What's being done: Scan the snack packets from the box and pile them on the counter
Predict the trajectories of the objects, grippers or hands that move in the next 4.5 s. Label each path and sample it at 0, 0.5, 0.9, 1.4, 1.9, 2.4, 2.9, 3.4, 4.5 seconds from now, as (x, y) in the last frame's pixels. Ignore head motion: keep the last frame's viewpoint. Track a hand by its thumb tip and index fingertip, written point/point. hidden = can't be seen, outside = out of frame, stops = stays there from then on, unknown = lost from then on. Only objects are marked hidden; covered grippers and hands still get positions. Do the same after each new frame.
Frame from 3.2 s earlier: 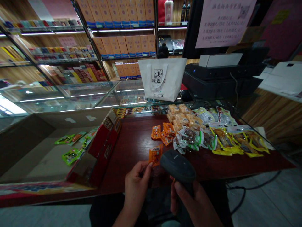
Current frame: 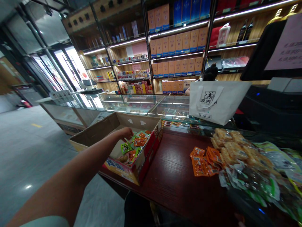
black handheld barcode scanner: hidden (251, 208) (253, 207) (257, 206) (263, 210) (244, 204) (252, 202) (264, 211) (240, 210)
orange snack packet: (139, 141) (140, 135) (158, 135) (215, 208) (206, 191) (209, 202) (217, 218) (203, 180) (200, 170)
left hand: (136, 141)/(134, 138) (138, 136)/(135, 135) (148, 139)/(148, 141) (193, 199)/(201, 212) (206, 199)/(197, 200) outside/(217, 219) (221, 222)/(210, 216) (208, 194)/(200, 190) (202, 178)/(195, 178)

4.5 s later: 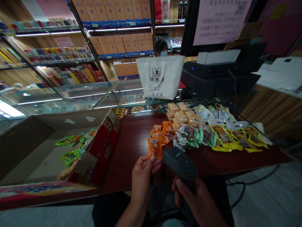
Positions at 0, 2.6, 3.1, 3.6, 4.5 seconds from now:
black handheld barcode scanner: (180, 165) hidden hidden hidden (191, 156)
orange snack packet: hidden (72, 175) (73, 152) (118, 145) (156, 154)
left hand: (155, 154)/(151, 157) (73, 171)/(76, 160) (71, 152)/(62, 152) (109, 153)/(104, 159) (155, 169)/(152, 171)

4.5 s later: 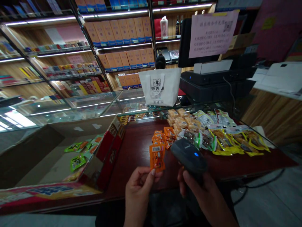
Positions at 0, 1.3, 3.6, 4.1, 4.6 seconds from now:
black handheld barcode scanner: (189, 157) (197, 159) hidden hidden (182, 161)
orange snack packet: (157, 158) (156, 144) (155, 151) stops
orange snack packet: (69, 179) (69, 179) (60, 185) (67, 166) (80, 128)
left hand: (157, 171)/(153, 173) (156, 148)/(152, 152) (78, 181)/(76, 173) (78, 173)/(77, 172) (89, 138)/(93, 143)
right hand: (181, 171)/(179, 179) (193, 165)/(188, 169) unknown

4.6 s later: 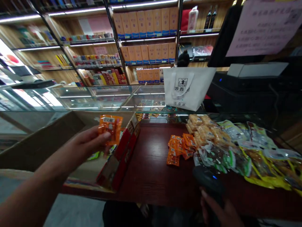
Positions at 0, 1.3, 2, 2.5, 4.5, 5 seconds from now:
black handheld barcode scanner: (209, 180) (217, 174) (212, 188) (232, 182) hidden hidden
orange snack packet: (110, 129) (175, 163) (177, 162) (186, 159) (189, 165) (189, 165)
left hand: (113, 136)/(115, 141) (175, 176)/(169, 175) (172, 174)/(170, 173) (187, 165)/(179, 166) unknown
right hand: (203, 189)/(201, 201) (208, 190)/(201, 196) (210, 208)/(203, 226) (228, 192)/(215, 188) unknown

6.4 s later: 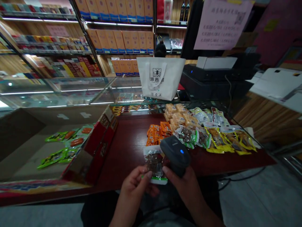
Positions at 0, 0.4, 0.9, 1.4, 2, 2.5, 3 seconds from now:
black handheld barcode scanner: (176, 153) (182, 175) (182, 161) (187, 154) (181, 169) (186, 167) (213, 160)
clear snack packet with white and green edges: (155, 165) (143, 150) (156, 154) (162, 170) (150, 148) (155, 147) (178, 127)
left hand: (153, 172)/(152, 176) (137, 156)/(136, 162) (151, 164)/(148, 168) (156, 171)/(152, 175) (149, 156)/(147, 159) (154, 156)/(153, 157) (182, 131)/(177, 131)
right hand: (165, 167)/(166, 164) (176, 192)/(178, 191) (170, 175)/(172, 171) (176, 169)/(178, 166) (174, 185)/(174, 192) (178, 181)/(179, 194) (205, 169)/(199, 178)

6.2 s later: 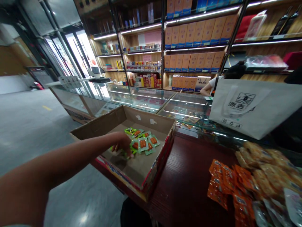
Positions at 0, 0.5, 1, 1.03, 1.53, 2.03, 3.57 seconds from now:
green sausage snack packet: (128, 150) (136, 138) (213, 182) (223, 191) outside outside (244, 186)
left hand: (131, 159)/(127, 151) (136, 143)/(137, 143) (218, 191)/(204, 182) (226, 199)/(210, 188) outside outside (243, 197)/(226, 187)

